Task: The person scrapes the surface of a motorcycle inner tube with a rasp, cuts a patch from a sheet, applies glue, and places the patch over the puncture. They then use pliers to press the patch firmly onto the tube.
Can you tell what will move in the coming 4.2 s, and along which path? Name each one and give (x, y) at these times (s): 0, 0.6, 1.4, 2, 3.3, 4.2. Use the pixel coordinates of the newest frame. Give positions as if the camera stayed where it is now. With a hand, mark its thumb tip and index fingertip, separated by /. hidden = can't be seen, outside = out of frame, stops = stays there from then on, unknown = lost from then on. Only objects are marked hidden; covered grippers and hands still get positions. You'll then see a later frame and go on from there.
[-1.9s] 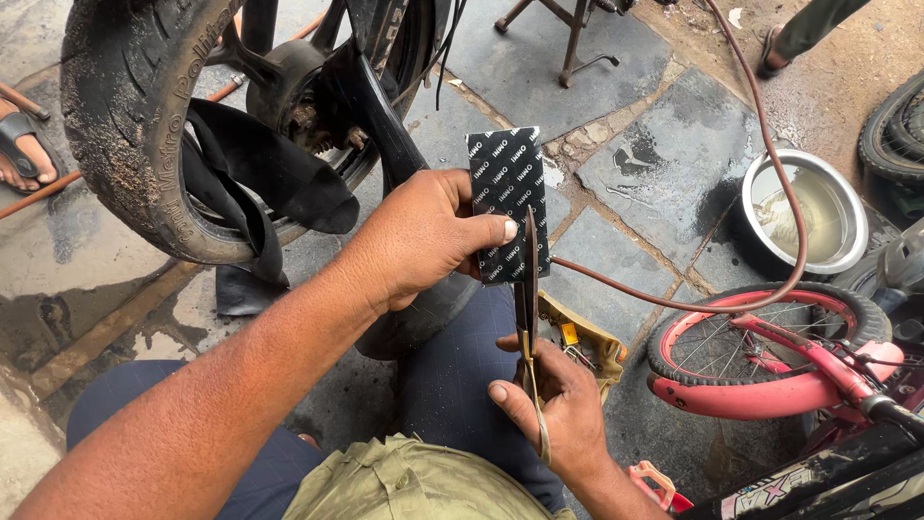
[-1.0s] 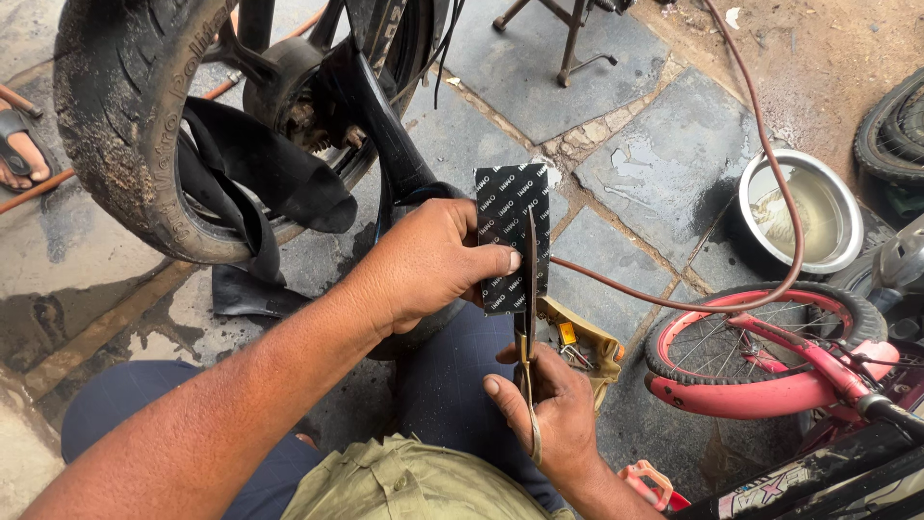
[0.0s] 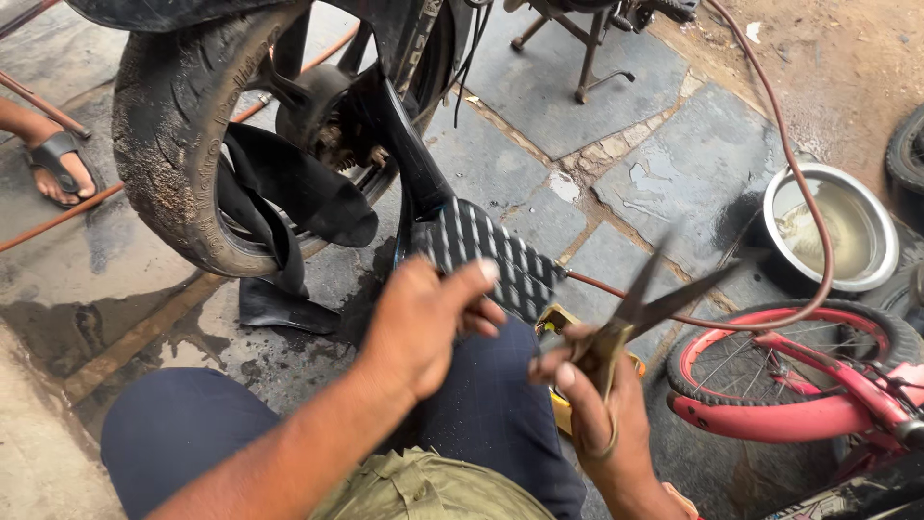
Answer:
brass-handled scissors: (618, 332) (579, 307) (552, 274) (560, 322) (527, 350) (529, 384)
black printed patch sheet: (491, 260) (489, 361) (437, 273) (436, 276) (434, 281) (461, 300)
left hand: (487, 270)/(484, 276) (500, 377)/(495, 339) (431, 258)/(420, 257) (427, 259)/(421, 260) (437, 268)/(428, 269) (448, 316)/(464, 285)
right hand: (556, 367)/(559, 330) (532, 355)/(540, 304) (525, 312)/(541, 279) (541, 367)/(551, 329) (538, 421)/(536, 363) (524, 453)/(530, 385)

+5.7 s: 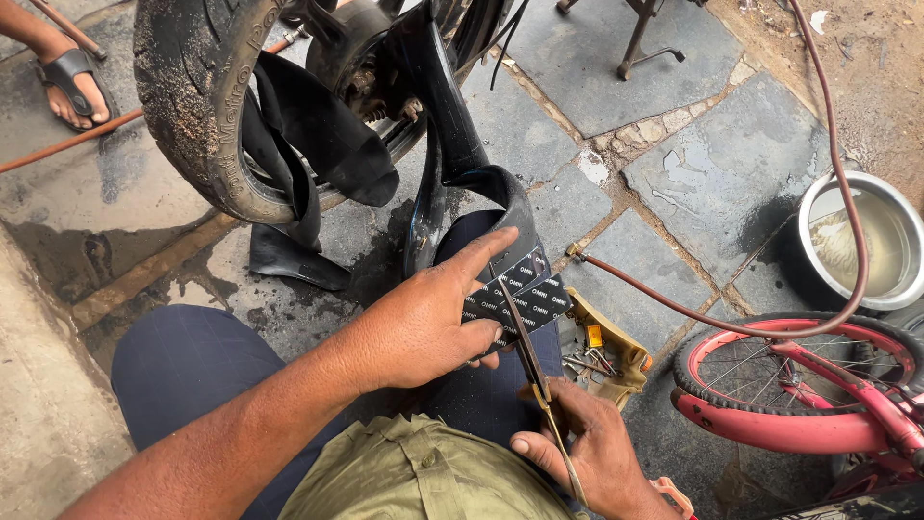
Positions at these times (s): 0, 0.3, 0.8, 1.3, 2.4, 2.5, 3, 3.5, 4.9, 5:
brass-handled scissors: (539, 387) (536, 388) (529, 394) (528, 396) (599, 326) (591, 330) (572, 327) (539, 343) stops
black printed patch sheet: (513, 300) (508, 302) (502, 333) (490, 332) (495, 293) (486, 295) hidden hidden hidden hidden
small blue and black patch: hidden hidden hidden hidden hidden hidden (491, 326) (482, 280) (461, 242) (461, 241)
left hand: (491, 328)/(509, 224) (489, 328)/(506, 237) (491, 343)/(489, 241) (487, 340)/(487, 239) (483, 314)/(495, 264) (476, 302)/(485, 267) (503, 319)/(487, 305) (486, 278)/(486, 271) (484, 256)/(475, 240) (485, 257)/(473, 242)
right hand: (510, 442)/(525, 398) (510, 441)/(528, 402) (506, 449)/(522, 411) (503, 449)/(522, 418) (589, 355)/(610, 334) (583, 364)/(598, 341) (559, 357)/(576, 326) (519, 390)/(552, 337) stops

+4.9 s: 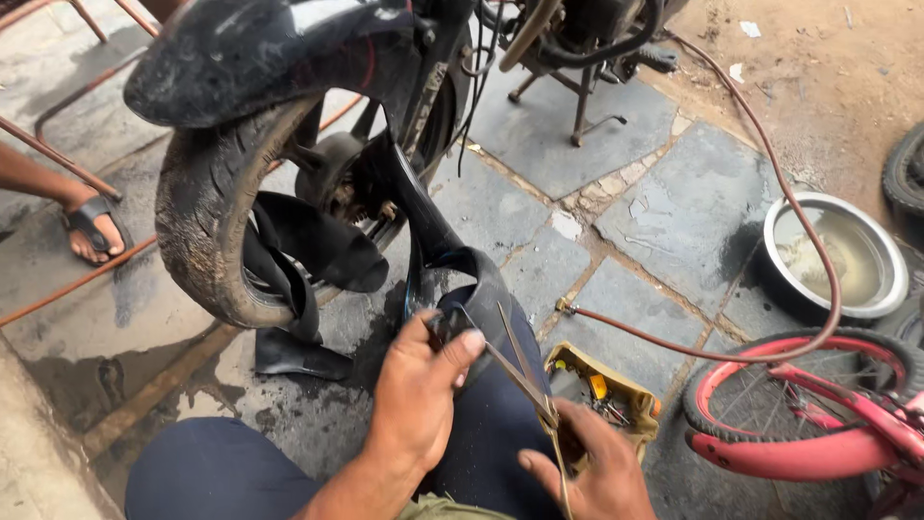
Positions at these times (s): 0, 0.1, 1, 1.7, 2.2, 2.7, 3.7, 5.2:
brass-handled scissors: (544, 409) (544, 406) (543, 398) (579, 415) (540, 404) (545, 398) (542, 390) (618, 419)
small blue and black patch: (455, 325) (454, 325) (479, 371) (478, 393) (484, 354) (496, 380) (485, 360) (407, 382)
left hand: (476, 336)/(467, 321) (477, 337)/(465, 324) (506, 378)/(507, 368) (506, 418)/(511, 398) (495, 343)/(491, 336) (512, 369)/(515, 361) (500, 360)/(503, 349) (410, 394)/(408, 362)
right hand: (522, 461)/(553, 400) (523, 459)/(553, 400) (518, 441)/(553, 385) (586, 439)/(583, 392) (514, 446)/(553, 394) (540, 417)/(568, 370) (528, 439)/(561, 390) (651, 469)/(654, 452)

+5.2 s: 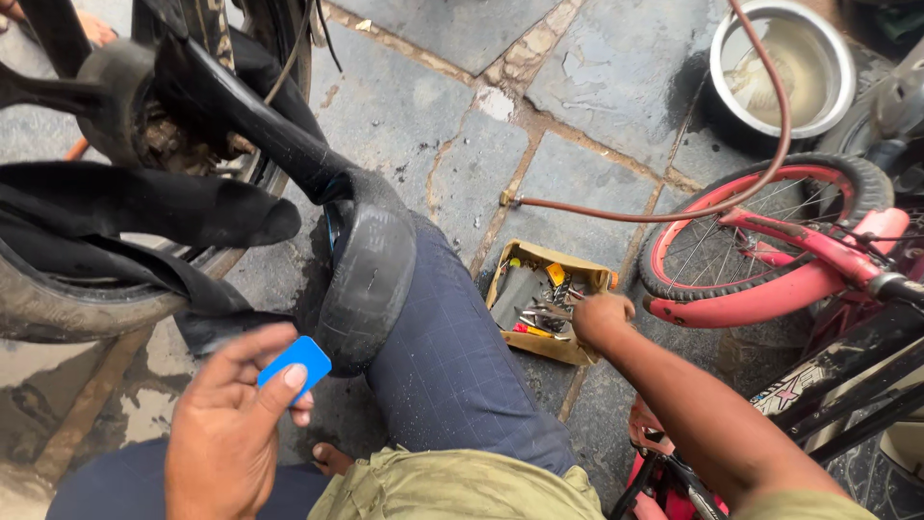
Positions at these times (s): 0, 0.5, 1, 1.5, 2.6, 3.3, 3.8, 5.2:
brass-handled scissors: (566, 306) (578, 283) (571, 296) stops
small blue and black patch: (294, 367) (296, 418) (279, 429) (266, 430) hidden hidden hidden hidden
red and yellow glue tube: (531, 329) (531, 329) (531, 329) (565, 315) (531, 310) (385, 421) (287, 373) hidden
left hand: (299, 381)/(293, 341) (293, 398)/(281, 388) (307, 413)/(321, 398) (297, 407)/(312, 395) (527, 295)/(513, 263) (428, 425)/(395, 363) (318, 352)/(302, 328) unknown
right hand: (601, 345)/(602, 328) (606, 295)/(609, 296) (537, 331)/(558, 326) (592, 304)/(594, 304) (598, 328)/(600, 324) (422, 383)/(425, 370) (404, 181)/(407, 101) outside

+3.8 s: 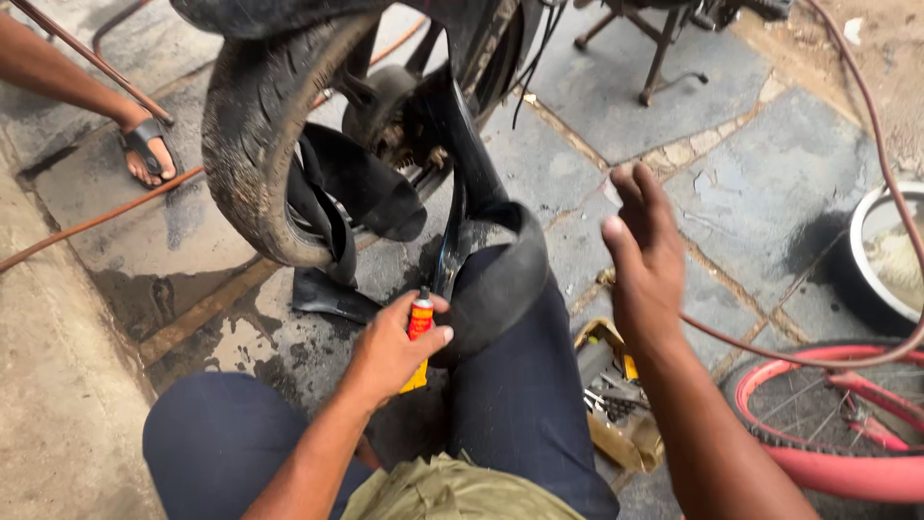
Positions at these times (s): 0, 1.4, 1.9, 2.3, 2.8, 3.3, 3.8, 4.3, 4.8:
red and yellow glue tube: (419, 341) hidden hidden hidden (465, 382) (603, 314) (615, 263) (567, 267) (552, 270)
right hand: (609, 219)/(634, 161) outside outside (249, 407)/(241, 404) (593, 379)/(571, 372) (621, 303)/(598, 309) (646, 253)/(633, 256) (577, 261)/(580, 265) (558, 268)/(569, 266)

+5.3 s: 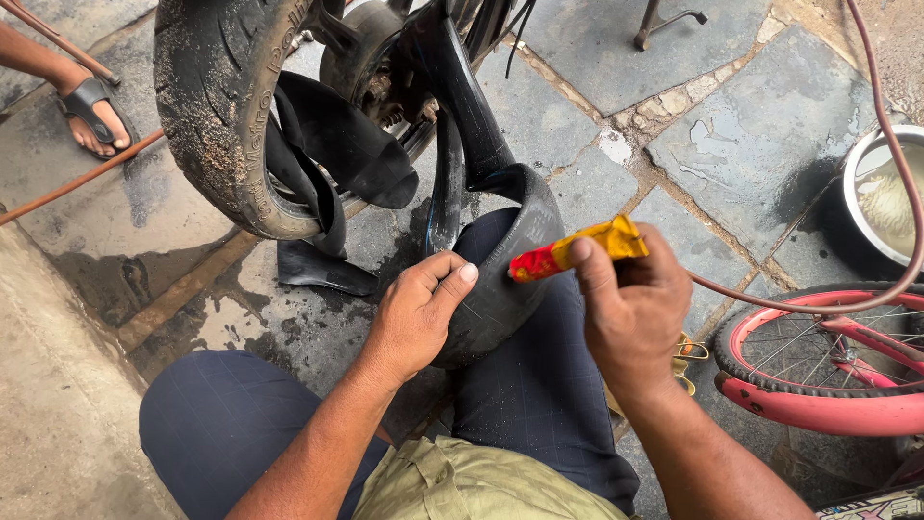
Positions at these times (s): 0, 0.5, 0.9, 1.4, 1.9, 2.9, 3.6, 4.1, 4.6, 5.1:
red and yellow glue tube: (576, 251) (565, 265) (597, 251) (596, 240) (536, 374) (442, 291) (447, 282) stops
black rubber inner tube: (505, 282) (500, 285) (510, 280) (509, 276) (522, 267) (521, 279) (521, 287) (515, 291) (515, 289) (505, 296)
left hand: (473, 266)/(472, 284) (473, 267)/(470, 285) (474, 268)/(471, 283) (469, 268)/(467, 288) (547, 404)/(515, 323) (475, 290)/(461, 299) (478, 292)/(466, 300) stops
right hand: (584, 239)/(593, 242) (570, 259)/(583, 257) (603, 240)/(615, 242) (599, 237)/(607, 243) (592, 300)/(574, 274) (529, 358)/(523, 278) (524, 356)/(520, 272) (526, 367)/(527, 289) (523, 356)/(520, 277) (520, 358)/(516, 279)

